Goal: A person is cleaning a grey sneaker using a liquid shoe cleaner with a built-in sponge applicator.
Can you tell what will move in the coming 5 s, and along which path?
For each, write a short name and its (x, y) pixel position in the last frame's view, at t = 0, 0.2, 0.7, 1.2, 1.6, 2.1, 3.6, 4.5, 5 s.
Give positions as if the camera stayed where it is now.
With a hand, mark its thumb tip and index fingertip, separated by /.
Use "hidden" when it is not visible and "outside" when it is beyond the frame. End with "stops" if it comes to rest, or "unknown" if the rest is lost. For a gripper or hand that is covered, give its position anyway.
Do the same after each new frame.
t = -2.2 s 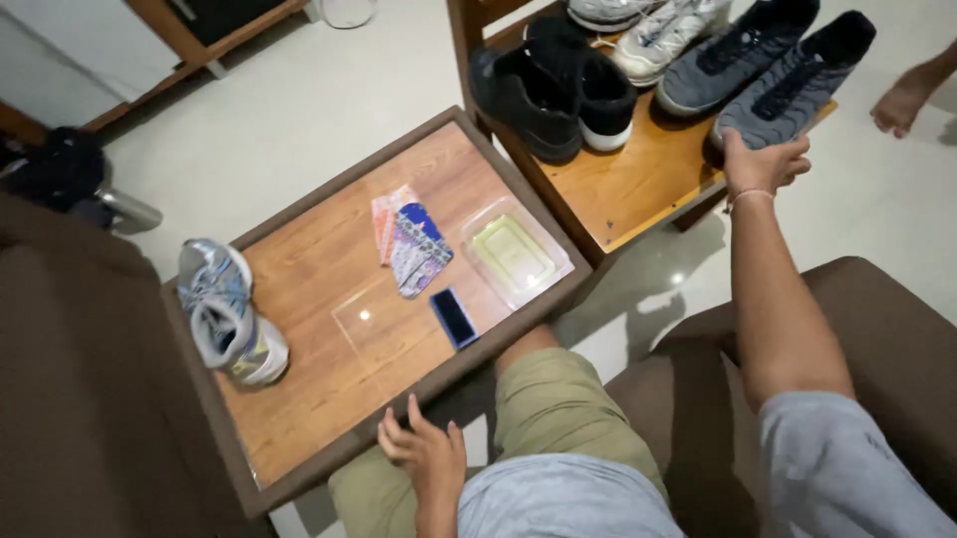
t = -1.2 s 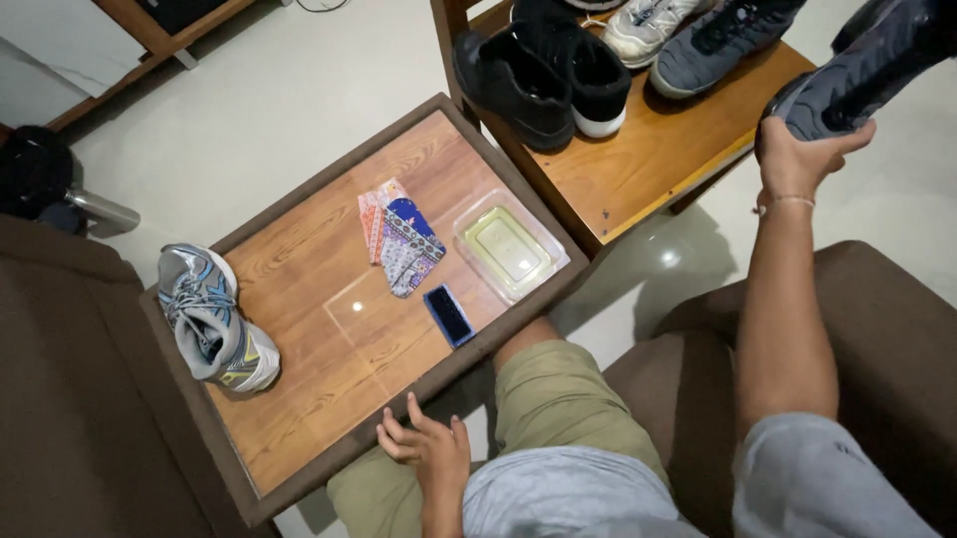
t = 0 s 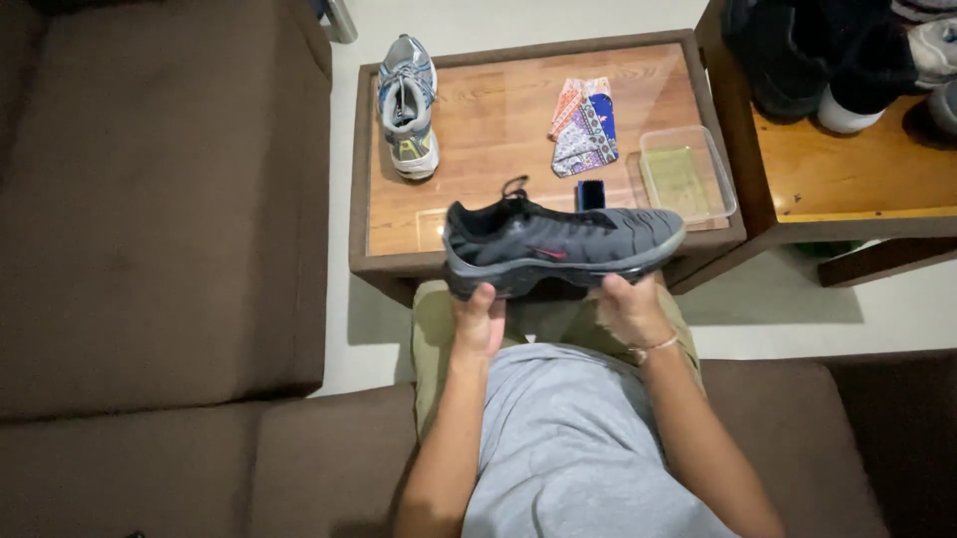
dark grey sneaker with black laces: (556, 248) (560, 259) (561, 251) (594, 257) (481, 233) (501, 222) (482, 193) stops
blue shoe-cleaning brush: (591, 196) (591, 196) (591, 196) (591, 196) (591, 196) (602, 200) (588, 218) (595, 204) (583, 202)
left hand: (498, 278)/(471, 237) (506, 311)/(464, 247) (512, 278)/(483, 270) (572, 346)/(556, 303) (479, 271)/(450, 280) (514, 273)/(455, 257) (461, 192)/(463, 174) (475, 195)/(474, 201) (476, 219)/(477, 185)
right hand: (601, 275)/(619, 228) (592, 290)/(611, 241) (611, 221)/(630, 220) (616, 211)/(565, 196) (584, 210)/(606, 200) (596, 210)/(627, 204) (604, 214)/(603, 190) (586, 207)/(611, 189) (502, 206)/(498, 198)

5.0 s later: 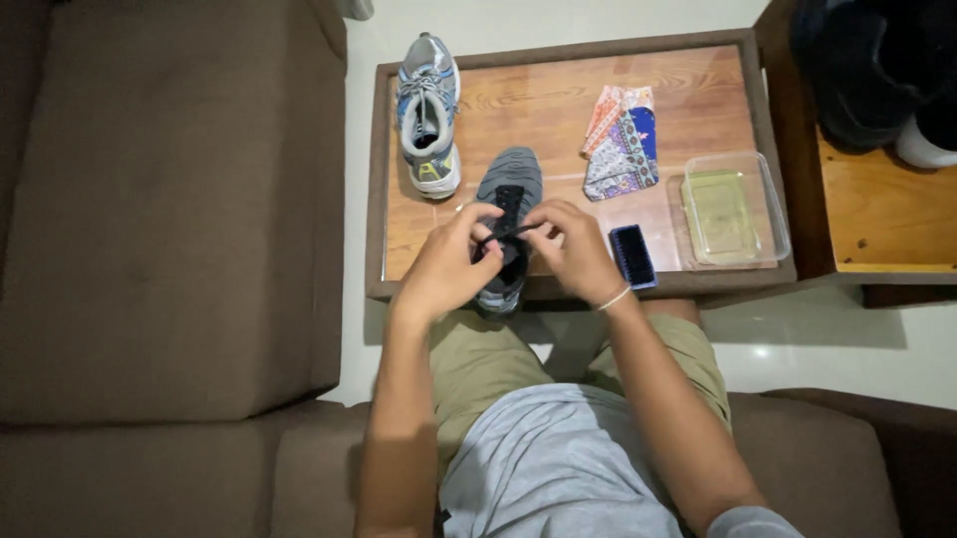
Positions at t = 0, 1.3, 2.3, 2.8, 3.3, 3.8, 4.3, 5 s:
dark grey sneaker with black laces: (505, 227) (502, 225) (497, 229) (497, 229) (502, 226) (498, 213) (513, 228) (535, 228)
blue shoe-cleaning brush: (632, 256) (632, 256) (632, 256) (632, 256) (629, 255) (688, 239) (762, 170) (731, 182)
left hand: (497, 258)/(500, 216) (478, 224)/(505, 213) (347, 232)/(340, 225) (458, 221)/(435, 192) (531, 285)/(451, 264) (511, 261)/(455, 244) (479, 251)/(470, 251) (510, 250)/(464, 229)
right hand: (526, 234)/(522, 226) (514, 243)/(519, 220) (654, 86)/(644, 117) (520, 160)/(536, 126) (611, 275)/(661, 255) (673, 236)/(696, 229) (736, 179)/(776, 148) (707, 195)/(733, 163)

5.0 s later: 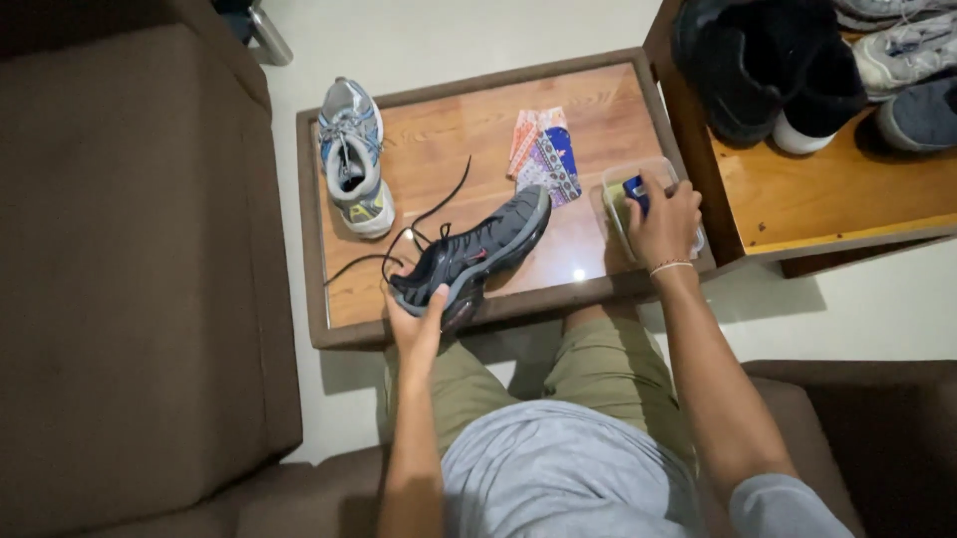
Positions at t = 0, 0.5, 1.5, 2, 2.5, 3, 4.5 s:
dark grey sneaker with black laces: (473, 257) (493, 269) (496, 276) (499, 284) (506, 293) (535, 322) (530, 348)
blue shoe-cleaning brush: (639, 194) (503, 281) (516, 330) (547, 320) (584, 326) (747, 397) hidden
left hand: (451, 283)/(405, 267) (459, 294)/(426, 278) (471, 294)/(432, 269) (466, 298)/(429, 275) (489, 325)/(435, 296) (454, 360)/(414, 318) (465, 419)/(429, 365)
right hand: (626, 204)/(643, 174) (489, 293)/(476, 267) (490, 302)/(478, 279) (520, 283)/(510, 266) (548, 286)/(559, 253) (720, 281)/(745, 244) (696, 424)/(707, 401)

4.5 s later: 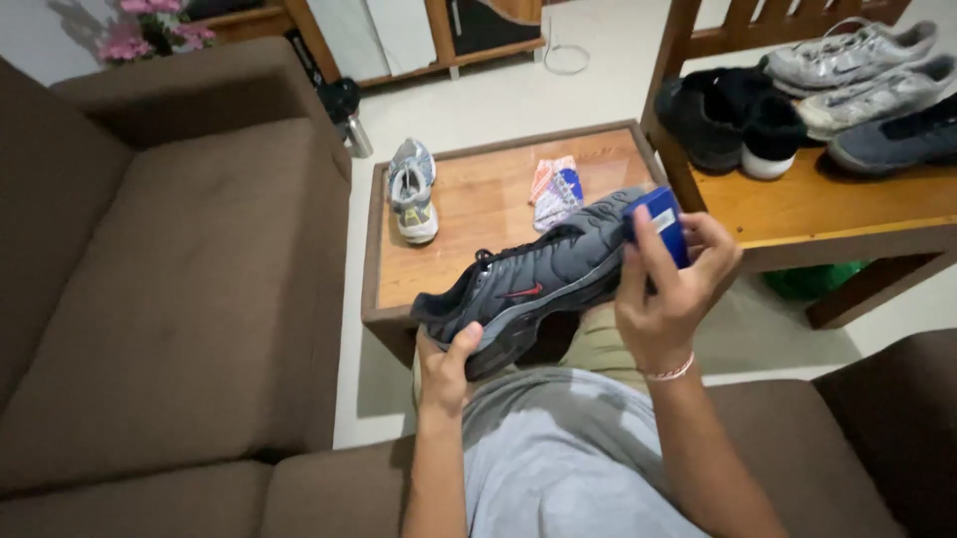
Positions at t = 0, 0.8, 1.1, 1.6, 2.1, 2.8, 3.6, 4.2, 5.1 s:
dark grey sneaker with black laces: (535, 281) (534, 291) (531, 286) (535, 296) (536, 302) (537, 295) (527, 288) (526, 280) (477, 266)
blue shoe-cleaning brush: (659, 229) (644, 242) (568, 299) (629, 272) (653, 273) (638, 271) (641, 257) (569, 300) (653, 206)
left hand: (480, 328)/(455, 293) (479, 332)/(448, 297) (482, 332)/(460, 298) (483, 342)/(453, 305) (488, 343)/(460, 298) (493, 343)/(464, 299) (495, 352)/(450, 299) (477, 340)/(440, 300) (445, 312)/(429, 310)
right hand: (630, 241)/(630, 213) (619, 252)/(610, 229) (549, 309)/(532, 306) (605, 276)/(591, 269) (631, 280)/(634, 253) (614, 280)/(601, 266) (619, 267)/(611, 247) (547, 314)/(533, 310) (642, 217)/(648, 188)

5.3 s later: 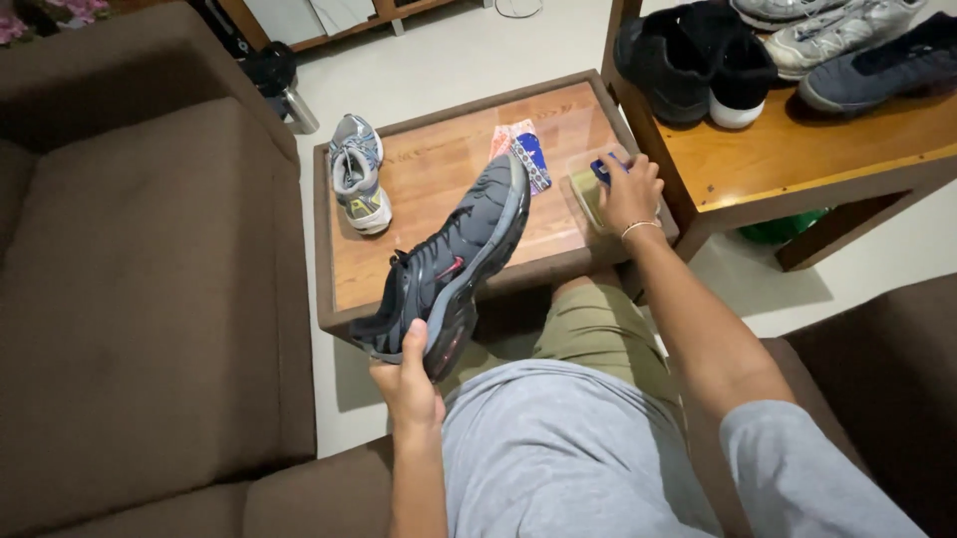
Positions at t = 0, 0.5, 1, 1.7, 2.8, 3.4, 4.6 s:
dark grey sneaker with black laces: (449, 265) (458, 256) (484, 277) (467, 280) (467, 262) (466, 262) (417, 248)
blue shoe-cleaning brush: (607, 169) (642, 176) (591, 231) (572, 230) (483, 297) (479, 301) (621, 165)
left hand: (424, 318)/(398, 306) (430, 314)/(397, 301) (451, 335)/(408, 296) (444, 349)/(393, 300) (412, 340)/(379, 316) (414, 341)/(381, 307) (362, 309)/(345, 298)
right hand: (601, 188)/(601, 159) (627, 178)/(650, 143) (565, 238)/(566, 206) (546, 241)/(535, 218) (468, 317)/(444, 312) (463, 326)/(440, 317) (605, 177)/(609, 149)

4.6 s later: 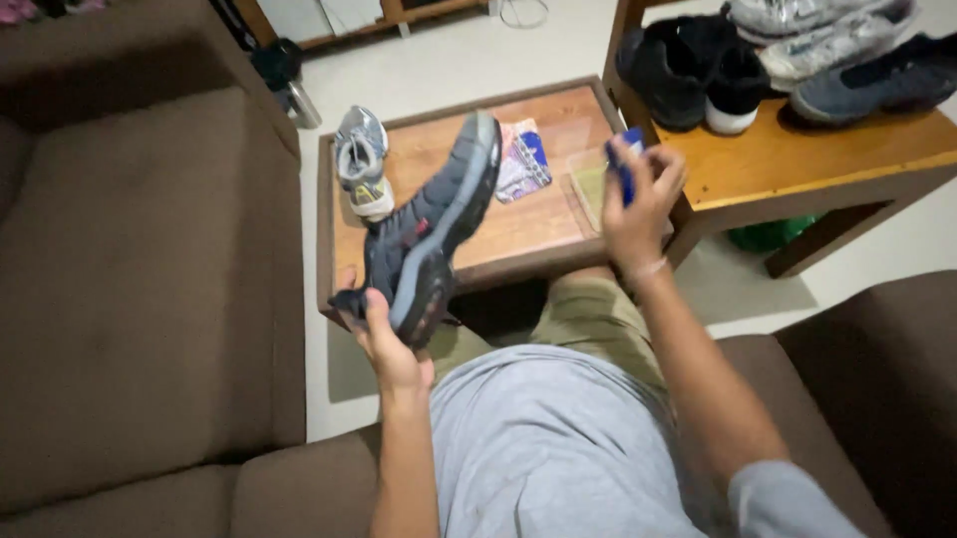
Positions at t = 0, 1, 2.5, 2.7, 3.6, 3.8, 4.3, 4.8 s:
dark grey sneaker with black laces: (425, 232) (482, 230) (481, 246) (475, 245) (441, 227) (451, 228) (482, 221) (493, 281)
blue shoe-cleaning brush: (625, 161) (520, 272) (488, 281) (511, 238) (612, 157) (601, 177) (561, 233) (573, 248)
left hand: (369, 288)/(351, 278) (411, 296)/(415, 296) (399, 326)/(409, 315) (410, 321)/(414, 315) (375, 277)/(386, 287) (425, 269)/(412, 290) (478, 280)/(445, 234) (501, 257)/(490, 249)
right hand: (609, 173)/(614, 144) (500, 299)/(485, 280) (479, 306)/(452, 298) (494, 261)/(478, 238) (605, 168)/(612, 131) (601, 193)/(599, 163) (553, 247)/(553, 210) (565, 259)/(567, 216)

